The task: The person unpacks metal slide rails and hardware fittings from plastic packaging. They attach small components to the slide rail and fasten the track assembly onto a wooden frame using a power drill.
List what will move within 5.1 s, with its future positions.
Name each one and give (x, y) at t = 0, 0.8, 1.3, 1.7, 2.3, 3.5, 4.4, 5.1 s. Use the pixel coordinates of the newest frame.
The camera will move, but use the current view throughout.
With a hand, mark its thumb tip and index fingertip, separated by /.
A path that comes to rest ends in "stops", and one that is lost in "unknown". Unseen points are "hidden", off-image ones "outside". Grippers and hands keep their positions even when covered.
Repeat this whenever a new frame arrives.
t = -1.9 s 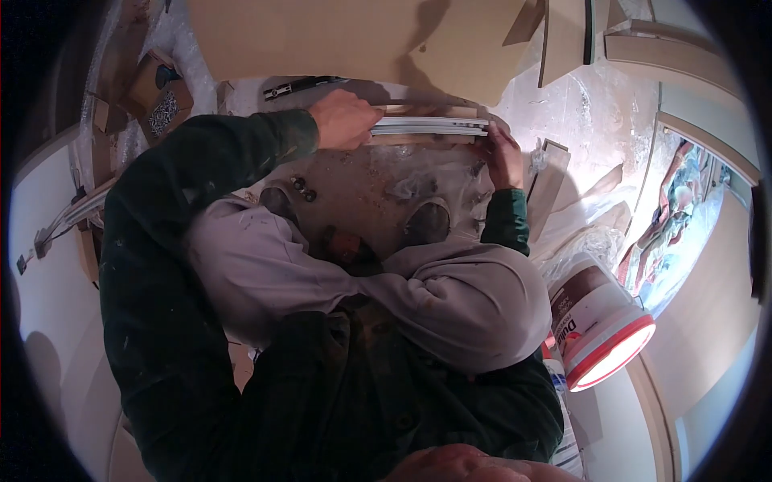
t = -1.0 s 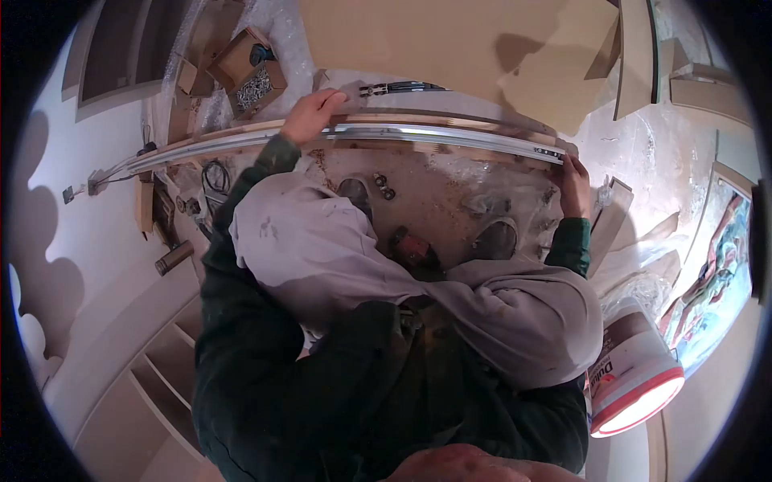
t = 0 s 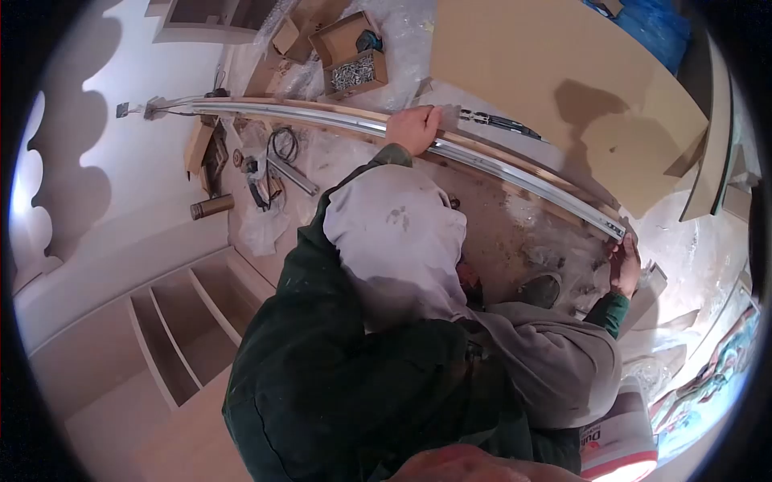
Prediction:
red and black cordless drill: (468, 280) (468, 280) (468, 280) (468, 280) (468, 280) (468, 280) (530, 214) (629, 261)
small flat metal stopper bracket: (614, 230) (613, 228) (611, 227) (638, 244) stops
left hand: (438, 110)/(434, 118) (439, 110)/(436, 118) (440, 109)/(436, 118) (439, 110)/(435, 116) (476, 244)/(481, 244) (461, 265)/(503, 263) (530, 192)/(528, 181) (475, 183)/(502, 143)
right hand: (629, 235)/(621, 231) (629, 234)/(621, 233) (632, 231)/(622, 233) (649, 253)/(641, 253) (625, 262)/(631, 254) (537, 301)/(539, 297) (501, 249)/(534, 221) (610, 277)/(617, 264)

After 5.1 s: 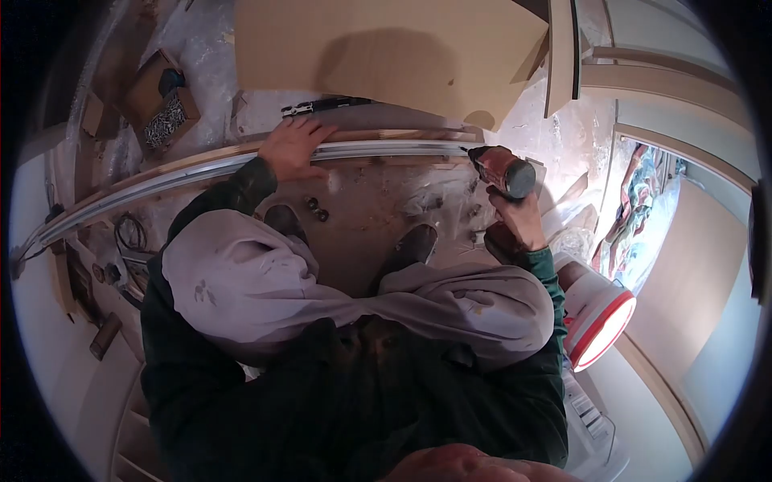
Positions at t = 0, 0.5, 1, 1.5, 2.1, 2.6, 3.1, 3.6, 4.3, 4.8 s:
red and black cordless drill: (503, 170) (505, 167) (501, 164) (498, 168) (505, 167) (447, 235) (432, 236) stops
left hand: (323, 177)/(334, 126) (321, 175)/(330, 127) (327, 168)/(329, 129) (330, 163)/(333, 127) (331, 162)/(332, 128) (313, 170)/(318, 129) stops
right hand: (494, 193)/(495, 179) (487, 185)/(491, 179) (484, 181)/(488, 173) (487, 180)/(492, 161) (487, 195)/(491, 187) (479, 242)/(482, 233) (511, 163)/(513, 150) (498, 159)/(499, 152) (496, 155)/(495, 146) (498, 155)/(496, 145)

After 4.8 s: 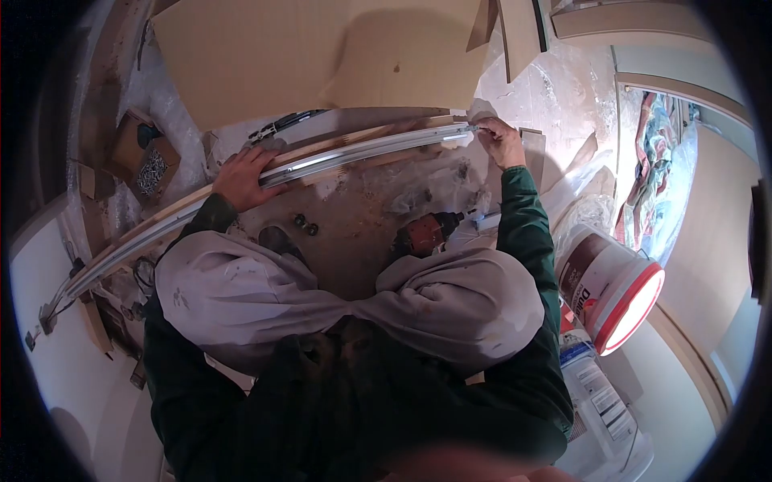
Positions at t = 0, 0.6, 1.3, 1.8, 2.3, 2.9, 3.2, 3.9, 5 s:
small flat metal stopper bracket: (473, 128) (462, 130) (451, 132) (451, 132) (501, 130) (270, 194) (260, 201) (253, 191) (274, 140)
small dark metal fitting: hidden hidden hidden hidden hidden (271, 186) (262, 187) (253, 183) (256, 135)
left hand: (283, 187)/(275, 151) (282, 187)/(274, 152) (283, 186)/(275, 151) (283, 186)/(274, 153) (282, 191)/(272, 161) (291, 196)/(298, 180) (279, 198)/(279, 186) (274, 188)/(264, 176) (285, 158)/(284, 139)
right hand: (483, 132)/(479, 122) (477, 126)/(475, 122) (472, 125)/(466, 132) (468, 126)/(462, 124) (523, 135)/(513, 132) (320, 163)/(323, 166) (315, 171)/(318, 174) (302, 181)/(301, 174) (313, 129)/(306, 120)

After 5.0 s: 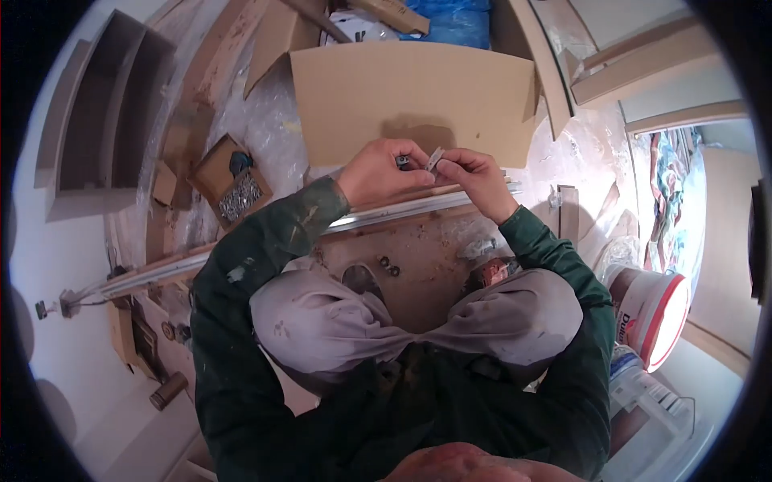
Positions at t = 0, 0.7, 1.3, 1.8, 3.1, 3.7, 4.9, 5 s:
red and black cordless drill: (492, 272) (492, 272) (493, 272) (496, 273) (532, 211) (531, 206) (519, 208) (521, 208)
small flat metal stopper bracket: (434, 160) (463, 132) (440, 122) (437, 126) (445, 131) (472, 136) stops
small dark metal fitting: (404, 161) hidden hidden hidden hidden (431, 147) (427, 146) (425, 144)
left hand: (428, 180)/(423, 168) (461, 143)/(466, 140) (441, 131)/(450, 129) (439, 135)/(444, 131) (449, 139)/(457, 139) (455, 150)/(460, 144) (454, 148)/(452, 147) (450, 142)/(450, 145)
right hand: (445, 164)/(437, 159) (483, 162)/(477, 158) (497, 263)/(509, 243) (524, 263)/(537, 247) (510, 233)/(517, 206) (509, 227)/(516, 199) stops

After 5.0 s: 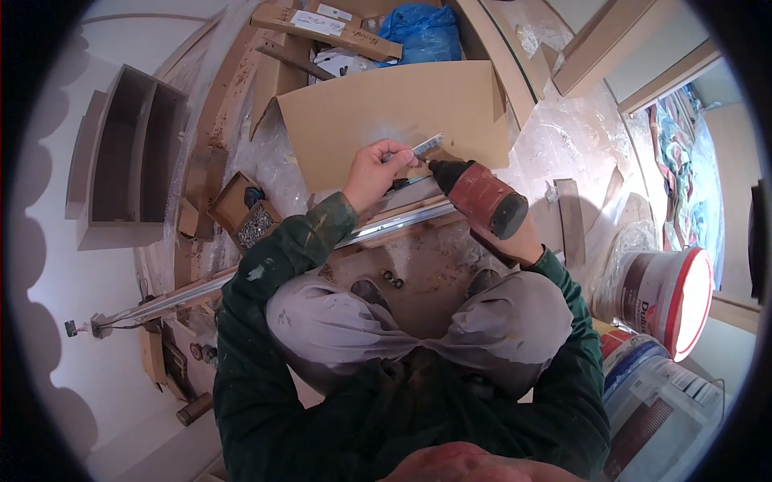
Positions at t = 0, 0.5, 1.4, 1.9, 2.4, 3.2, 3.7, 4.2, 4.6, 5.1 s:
red and black cordless drill: (482, 199) (466, 268) (457, 279) stops
small flat metal stopper bracket: (426, 146) (428, 157) (460, 187) (459, 197) (523, 187) (515, 187) (502, 191) stops
small dark metal fitting: (387, 157) (389, 162) (421, 186) (429, 191) (372, 203) hidden hidden hidden hidden hidden
left hand: (408, 151)/(410, 154) (409, 163)/(410, 163) (439, 193)/(441, 185) (449, 206)/(459, 192) (385, 209)/(389, 197) (374, 212)/(373, 208) stops
right hand: (471, 222)/(474, 194) (478, 283)/(472, 253) (478, 195)/(477, 187) (472, 198)/(473, 191) (535, 183)/(532, 185) (526, 182)/(524, 183) (515, 184)/(514, 186) stops

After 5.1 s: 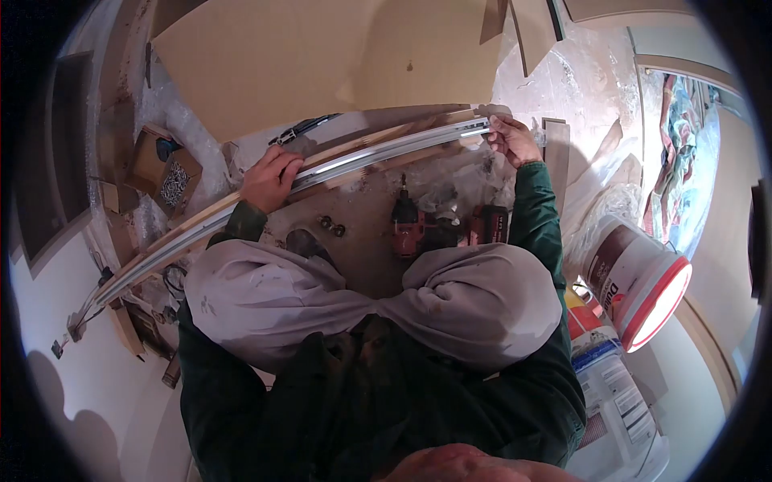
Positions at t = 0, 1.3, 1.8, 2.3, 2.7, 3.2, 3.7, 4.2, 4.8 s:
red and black cordless drill: (408, 231) (408, 231) (408, 231) (408, 231) (408, 231) (409, 230) (504, 183) (503, 150) (489, 144)
small flat metal stopper bracket: (474, 127) (474, 127) (473, 127) (500, 118) (498, 115) (498, 115) (498, 115) hidden hidden
small dark metal fitting: hidden hidden hidden hidden hidden (315, 212) (329, 213) (342, 213) (342, 213)
left hand: (297, 161)/(297, 158) (296, 162)/(297, 158) (296, 162)/(297, 160) (297, 163)/(297, 159) (287, 156)/(292, 143) (321, 214)/(338, 202) (343, 227)/(365, 221) (328, 193)/(328, 146) (327, 192)/(331, 145)
right hand: (491, 118)/(488, 119) (490, 117)/(486, 118) (487, 121)/(482, 123) (513, 116)/(507, 120) (478, 192)/(478, 183) (440, 245)/(430, 213) (484, 214)/(491, 191) (489, 172)/(496, 156) (479, 164)/(486, 150)

